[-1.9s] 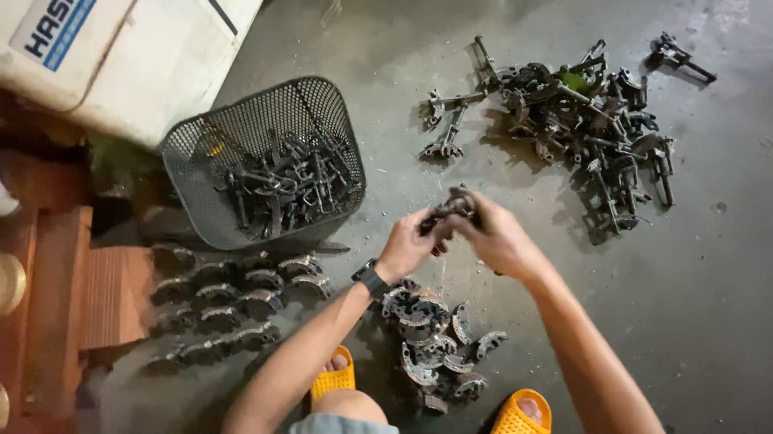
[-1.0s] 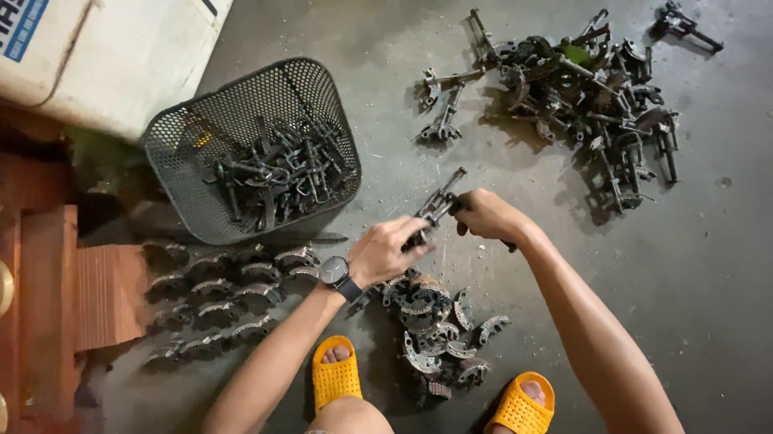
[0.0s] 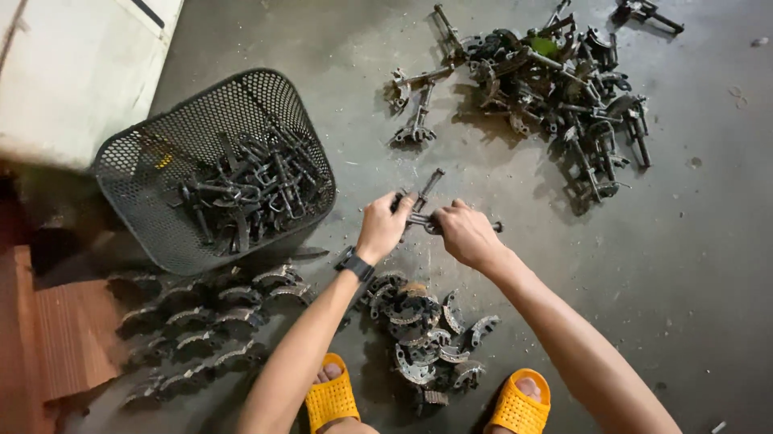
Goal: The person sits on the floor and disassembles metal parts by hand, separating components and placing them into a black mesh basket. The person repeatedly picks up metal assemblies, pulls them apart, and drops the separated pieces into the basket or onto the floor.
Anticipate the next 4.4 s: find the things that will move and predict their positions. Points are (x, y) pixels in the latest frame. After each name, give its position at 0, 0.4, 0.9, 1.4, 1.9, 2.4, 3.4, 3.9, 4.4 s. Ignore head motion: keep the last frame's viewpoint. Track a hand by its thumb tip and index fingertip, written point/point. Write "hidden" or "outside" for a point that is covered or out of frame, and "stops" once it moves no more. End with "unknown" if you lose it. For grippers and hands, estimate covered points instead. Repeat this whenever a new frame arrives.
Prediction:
dark metal bolt tool with loop end: (459, 224) (481, 210) (462, 197) (457, 196) (520, 198) (462, 146) (501, 195) (471, 213) (476, 206)
metal loop clamp with bolt: (419, 219) (419, 205) (436, 176) (444, 170) (451, 169) stops
metal loop clamp with bolt: (422, 110) (422, 110) (422, 110) (422, 110) (422, 110) (422, 110) (402, 190) (416, 214) (425, 207)
curved brake shoe: (399, 205) (392, 207) (411, 219) (415, 213) (426, 234) (412, 299) hidden hidden hidden
curved brake shoe: (414, 134) (414, 134) (414, 134) (414, 134) (414, 134) (414, 134) (373, 211) (390, 236) (390, 223)
left hand: (412, 195)/(403, 209) (406, 219)/(393, 219) (420, 207)/(421, 218) (419, 202)/(422, 210) (410, 241)/(420, 231) (408, 356)/(416, 326) (370, 201)/(388, 206) (407, 242)/(393, 220) (367, 192)/(395, 198)
right hand: (437, 232)/(439, 213) (486, 181)/(474, 196) (461, 213)/(468, 216) (458, 211)/(474, 219) (524, 174)/(525, 169) (449, 146)/(456, 151) (486, 183)/(483, 185) (451, 210)/(458, 220) (467, 203)/(475, 187)

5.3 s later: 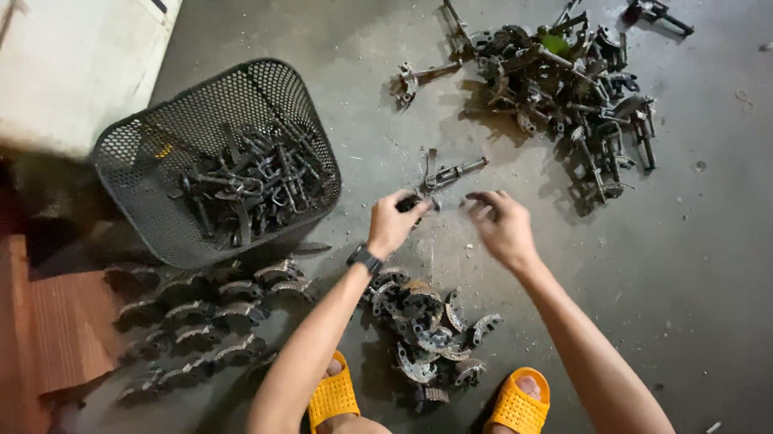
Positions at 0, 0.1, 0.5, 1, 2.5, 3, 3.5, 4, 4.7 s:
dark metal bolt tool with loop end: (486, 207) (504, 220) (482, 217) (495, 190) (493, 239) (492, 238) (487, 234) (494, 217) (460, 136)
metal loop clamp with bolt: (459, 172) (459, 172) (459, 172) (459, 172) (459, 172) (450, 179) (452, 196) (452, 196) (433, 144)
metal loop clamp with bolt: (425, 202) (425, 202) (425, 202) (425, 202) hidden (424, 199) (304, 122) hidden hidden
metal loop clamp with bolt: (423, 203) (435, 195) (447, 201) (429, 196) hidden (426, 210) (271, 153) hidden hidden
curved brake shoe: (407, 204) (417, 202) (419, 201) (407, 166) hidden hidden hidden hidden hidden
left hand: (427, 200)/(415, 190) (430, 206)/(425, 201) (432, 205)/(422, 200) (418, 167)/(410, 164) (437, 235)/(431, 190) (430, 216)/(418, 200) (288, 159)/(279, 137) (400, 232)/(403, 225) (404, 234)/(403, 232)
right hand: (475, 210)/(469, 196) (506, 186)/(486, 191) (488, 226)/(489, 236) (494, 199)/(493, 200) (479, 248)/(506, 208) (483, 237)/(504, 205) (474, 240)/(503, 203) (480, 209)/(486, 206) (445, 158)/(454, 147)

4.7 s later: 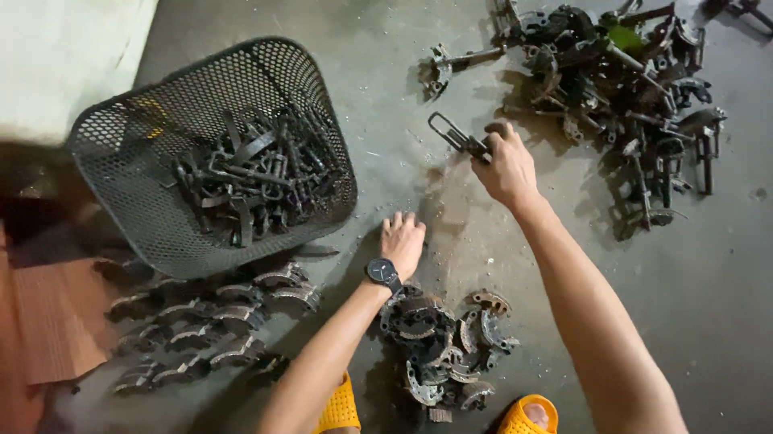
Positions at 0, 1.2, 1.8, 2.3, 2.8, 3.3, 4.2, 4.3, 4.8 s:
dark metal bolt tool with loop end: (495, 135) hidden (549, 212) (533, 222) (501, 217) (511, 213) (474, 273) (475, 290) (451, 250)
metal loop clamp with bolt: (641, 190) (641, 190) (543, 205) (448, 203) (447, 231) (461, 229) (446, 273) (443, 287) (382, 233)
curved brake shoe: hidden hidden (539, 227) (415, 226) (414, 242) (419, 237) (417, 238) (415, 257) (245, 203)
left hand: (418, 235)/(417, 233) (343, 188)/(332, 158) (460, 233)/(454, 239) (401, 198)/(428, 213) (425, 250)/(425, 233) (406, 189)/(422, 229) (430, 243)/(425, 239) (431, 268)/(425, 260) (279, 196)/(279, 192)
right hand: (474, 160)/(486, 148) (588, 168)/(579, 157) (545, 210)/(545, 213) (514, 190)/(509, 196) (486, 212)/(485, 221) (506, 204)/(514, 188) (460, 285)/(455, 259) (465, 298)/(454, 275) (423, 254)/(422, 241)

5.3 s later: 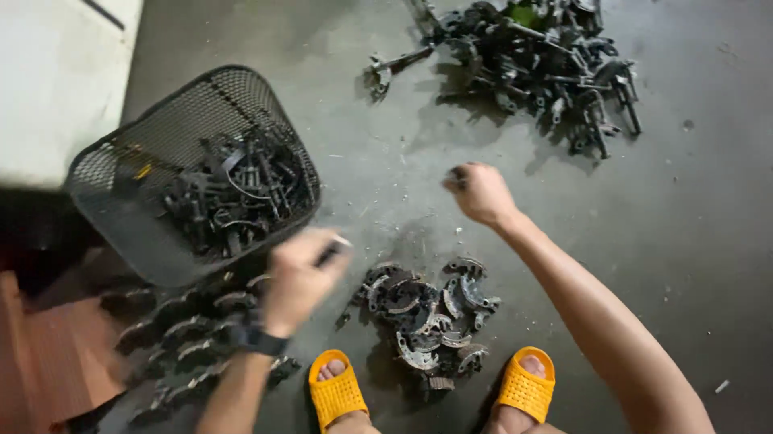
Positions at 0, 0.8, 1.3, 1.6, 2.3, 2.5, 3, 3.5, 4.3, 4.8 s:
dark metal bolt tool with loop end: (459, 178) (578, 174) (517, 242) (489, 224) (463, 220) (450, 203) (466, 239) (484, 230) (520, 217) (605, 194)
metal loop clamp with bolt: hidden (596, 152) (449, 251) (425, 243) (416, 228) (410, 218) (420, 238) (430, 223) (428, 202) (428, 202)
curved brake shoe: (332, 251) (424, 289) hidden hidden hidden hidden hidden hidden hidden hidden
curved brake shoe: hidden (604, 143) (419, 252) (392, 264) (387, 251) (374, 225) (390, 230) (400, 214) (402, 228) (399, 328)
left hand: (347, 252)/(342, 237) (436, 290)/(433, 272) (413, 247)/(422, 252) (380, 239)/(407, 258) (406, 256)/(400, 235) (387, 222)/(382, 221) (399, 224)/(396, 236) (415, 225)/(400, 230) (404, 246)/(405, 248) (407, 363)/(404, 333)
right hand: (445, 181)/(451, 178) (580, 182)/(589, 187) (485, 252)/(483, 258) (459, 202)/(462, 215) (448, 220)/(454, 223) (451, 209)/(450, 214) (447, 243)/(438, 234) (479, 203)/(467, 217) (517, 208)/(513, 208) (585, 175)/(584, 140)

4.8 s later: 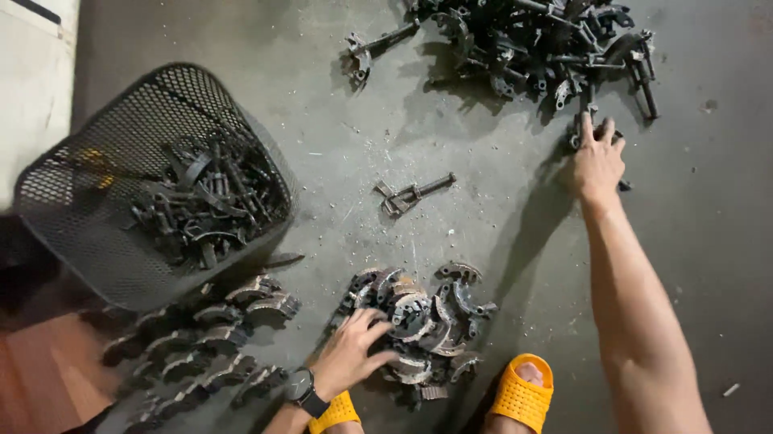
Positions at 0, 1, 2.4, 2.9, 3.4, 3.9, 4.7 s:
dark metal bolt tool with loop end: (606, 172) (466, 227) (432, 235) (436, 258) (435, 281) (504, 168) (575, 152)
metal loop clamp with bolt: (588, 111) (380, 227) (401, 234) (411, 247) (412, 253) (439, 166) (419, 153)
curved brake shoe: (592, 137) (337, 247) (366, 230) (377, 235) (396, 242) (410, 186) (413, 362)
left hand: (393, 359)/(389, 328) (332, 229)/(355, 227) (383, 223)/(378, 233) (395, 235)/(385, 233) (415, 243)/(423, 254) (415, 186)/(408, 179) (414, 399)/(409, 359)
right hand: (585, 151)/(587, 111) (452, 221)/(443, 208) (431, 241)/(414, 222) (430, 269)/(427, 255) (429, 298)/(423, 290) (486, 168)/(495, 158) (546, 129)/(559, 142)

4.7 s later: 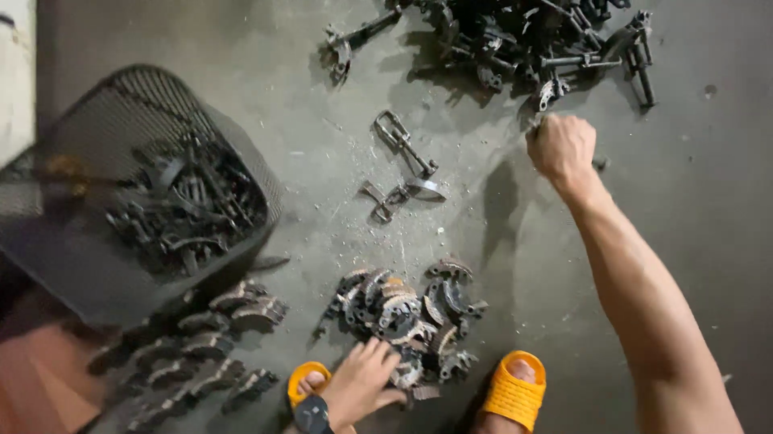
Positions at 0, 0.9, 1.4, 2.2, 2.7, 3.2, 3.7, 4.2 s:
dark metal bolt tool with loop end: (565, 145) (566, 136) (513, 211) (410, 232) (407, 228) (425, 247) (470, 191) (447, 211)
metal loop clamp with bolt: hidden (555, 107) (500, 181) (370, 234) (368, 229) (388, 238) (403, 176) (412, 148)
curved brake shoe: hidden hidden (502, 193) (325, 284) (321, 273) (352, 252) (371, 196) (379, 207)
left hand: (401, 401)/(396, 361) (404, 295)/(400, 284) (412, 275)/(418, 275) (328, 277)/(329, 271) (341, 268)/(313, 239) (367, 246)/(359, 252) (383, 193)/(370, 216) (386, 190)/(380, 211)
right hand: (536, 121)/(549, 134) (527, 119)/(561, 104) (489, 184)/(487, 184) (396, 240)/(400, 243) (398, 236)/(401, 242) (411, 263)/(411, 246) (452, 188)/(448, 186) (443, 230)/(457, 237)

